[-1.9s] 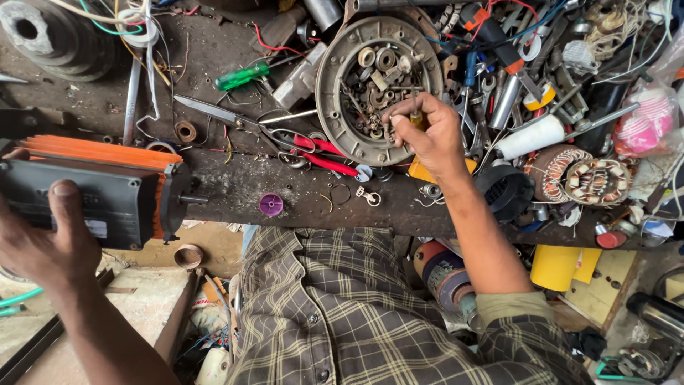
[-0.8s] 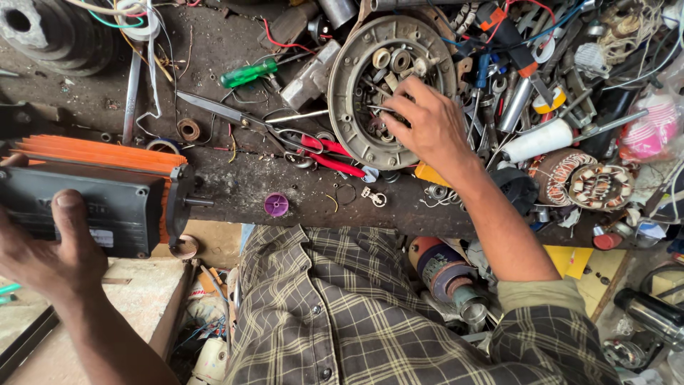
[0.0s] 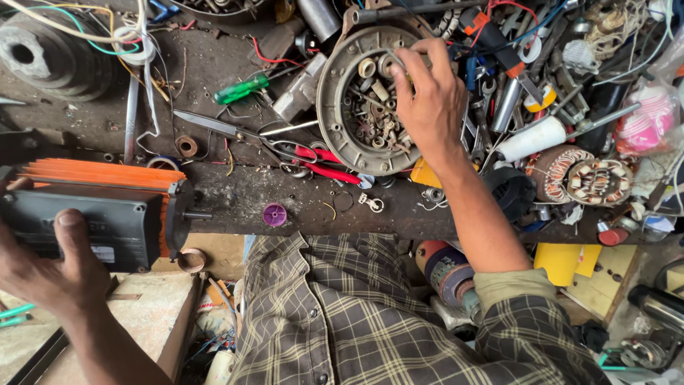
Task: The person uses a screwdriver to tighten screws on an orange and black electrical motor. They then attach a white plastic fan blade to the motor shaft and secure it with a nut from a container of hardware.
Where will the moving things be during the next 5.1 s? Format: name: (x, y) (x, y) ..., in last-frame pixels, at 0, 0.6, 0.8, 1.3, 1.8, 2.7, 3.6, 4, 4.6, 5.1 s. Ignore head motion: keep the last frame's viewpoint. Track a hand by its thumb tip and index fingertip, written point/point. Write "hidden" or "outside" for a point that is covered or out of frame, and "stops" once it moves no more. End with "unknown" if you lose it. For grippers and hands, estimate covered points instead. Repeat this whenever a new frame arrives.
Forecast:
small yellow-handled screwdriver: (404, 71) (391, 130) (378, 77) (391, 73) (405, 105) (409, 70) (394, 59) (21, 287) (22, 287) (16, 295)
left hand: (68, 222)/(22, 193) (57, 215)/(20, 192) (61, 214)/(23, 194) (49, 220)/(12, 197) (51, 223)/(13, 195) (64, 221)/(2, 190) (54, 243)/outside (94, 259)/(24, 259) (98, 266)/(30, 262) (93, 271)/(21, 267)
right hand: (394, 72)/(399, 57) (384, 128)/(381, 121) (376, 82)/(376, 63) (380, 75)/(383, 61) (392, 105)/(393, 93) (394, 73)/(401, 57) (374, 59)/(378, 51) (21, 297)/outside (25, 295)/(4, 294) (14, 304)/outside

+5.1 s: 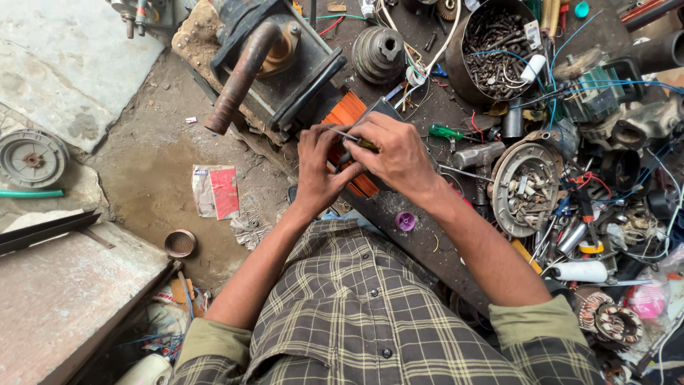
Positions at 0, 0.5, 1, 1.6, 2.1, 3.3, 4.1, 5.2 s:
small yellow-handled screwdriver: (361, 141) (355, 134) (381, 141) (386, 137) (382, 129) (389, 125) (372, 133) (367, 138)
small metal screw: hidden hidden (349, 139) (362, 138) (362, 137) (361, 137) (364, 135) (358, 141)
left hand: (365, 164)/(346, 128) (362, 162)/(347, 127) (349, 141)/(347, 131) (356, 147)/(354, 134) (362, 146)/(354, 126) (364, 147)/(357, 127) (359, 140)/(361, 127) (356, 142)/(356, 135)
right hand: (348, 145)/(353, 133) (344, 132)/(359, 131) (371, 144)/(371, 129) (367, 140)/(371, 129) (366, 138)/(365, 129) (368, 134)/(379, 110) (377, 146)/(390, 135) (377, 142)/(373, 124)

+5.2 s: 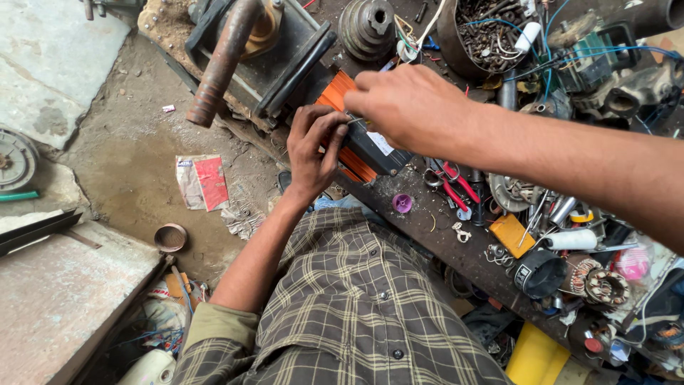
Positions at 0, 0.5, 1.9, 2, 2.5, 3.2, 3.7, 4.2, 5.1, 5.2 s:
left hand: (345, 123)/(345, 116) (353, 134)/(346, 114) (348, 133)/(331, 108) (352, 134)/(338, 116) (356, 137)/(340, 120) stops
right hand: (369, 124)/(364, 104) (361, 124)/(380, 100) (363, 126)/(379, 103) (373, 123)/(361, 97) (360, 124)/(393, 113) (361, 121)/(385, 104) (353, 125)/(388, 118) (379, 134)/(409, 116) (366, 129)/(373, 110) (379, 131)/(364, 110)

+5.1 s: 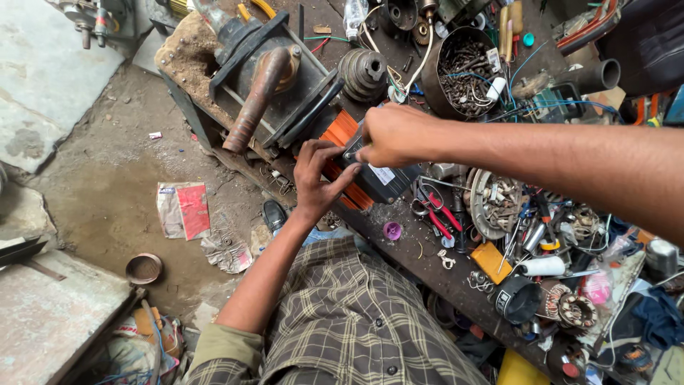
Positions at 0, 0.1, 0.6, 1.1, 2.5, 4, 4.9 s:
small yellow-handled screwdriver: (354, 154) hidden hidden hidden hidden (512, 228) (518, 201)
left hand: (358, 167)/(341, 150) (357, 167)/(342, 150) (357, 169)/(341, 151) (358, 169)/(341, 150) (357, 172)/(342, 154) (475, 178)/(480, 156) (550, 177)/(551, 166)
right hand: (365, 162)/(370, 146) (376, 164)/(363, 145) (357, 162)/(375, 144) (360, 158)/(381, 152) (368, 167)/(380, 159) (504, 218)/(506, 216) (515, 200)/(519, 194)

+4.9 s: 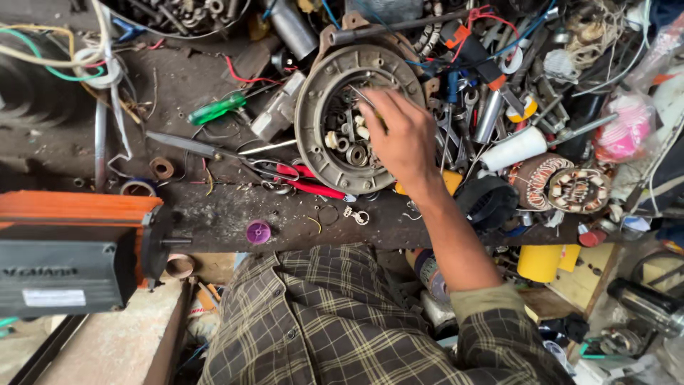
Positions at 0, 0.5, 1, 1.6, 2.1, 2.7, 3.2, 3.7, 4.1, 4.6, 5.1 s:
small yellow-handled screwdriver: (370, 104) (385, 119) (356, 100) (356, 108) (407, 122) (360, 109) (391, 105) (323, 213) (316, 252) (140, 225) (107, 219)
small metal screw: hidden hidden hidden hidden hidden hidden hidden (298, 240) (288, 259) (113, 245) (85, 231)
left hand: (205, 203)/(186, 178) (187, 169)/(176, 150) (271, 228)/(266, 215) (317, 197)/(318, 174) (346, 165)/(338, 141) (328, 163)/(315, 137) (333, 155)/(319, 122) (292, 257)/(281, 244) (241, 265)/(208, 241) (102, 300)/(26, 265) (94, 290)/(23, 242)
right hand: (365, 104)/(365, 91) (374, 121)/(377, 107) (363, 105)/(362, 94) (354, 114)/(358, 102) (400, 122)/(403, 111) (374, 113)/(368, 105) (370, 115)/(371, 116) (317, 229)/(311, 225) (301, 262)/(297, 253) (114, 241)/(112, 230) (82, 233)/(91, 223)

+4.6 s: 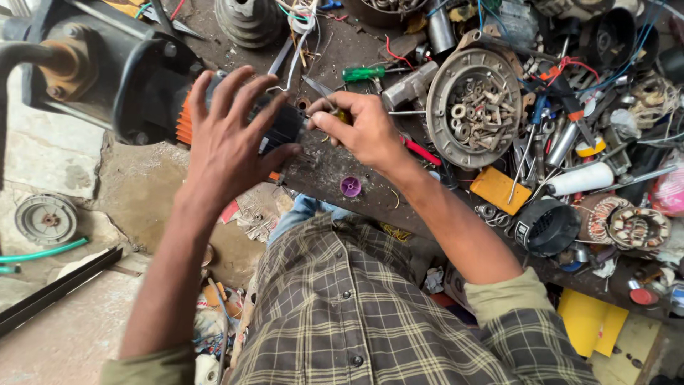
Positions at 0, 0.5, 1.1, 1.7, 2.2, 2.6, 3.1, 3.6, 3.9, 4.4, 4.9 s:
small yellow-handled screwdriver: (339, 112) (318, 100) (303, 111) (317, 99) (310, 99) (329, 96) (277, 97) (271, 79) (269, 77) hidden hidden
small metal screw: (311, 122) (296, 106) hidden hidden hidden hidden hidden hidden hidden hidden hidden
left hand: (296, 156)/(281, 99) (293, 146)/(270, 91) (286, 143)/(270, 90) (285, 147)/(266, 88) (285, 143)/(264, 85) (281, 148)/(275, 91) (280, 137)/(274, 95) stops
right hand: (320, 116)/(313, 112) (298, 105)/(299, 104) (285, 108)/(292, 98) (290, 102)/(307, 106) (283, 92)/(306, 105) (302, 102)/(317, 82) (291, 99)/(294, 93) (298, 100)/(301, 90) (296, 101)/(300, 92) (290, 97)/(295, 88) (302, 105)/(308, 96)

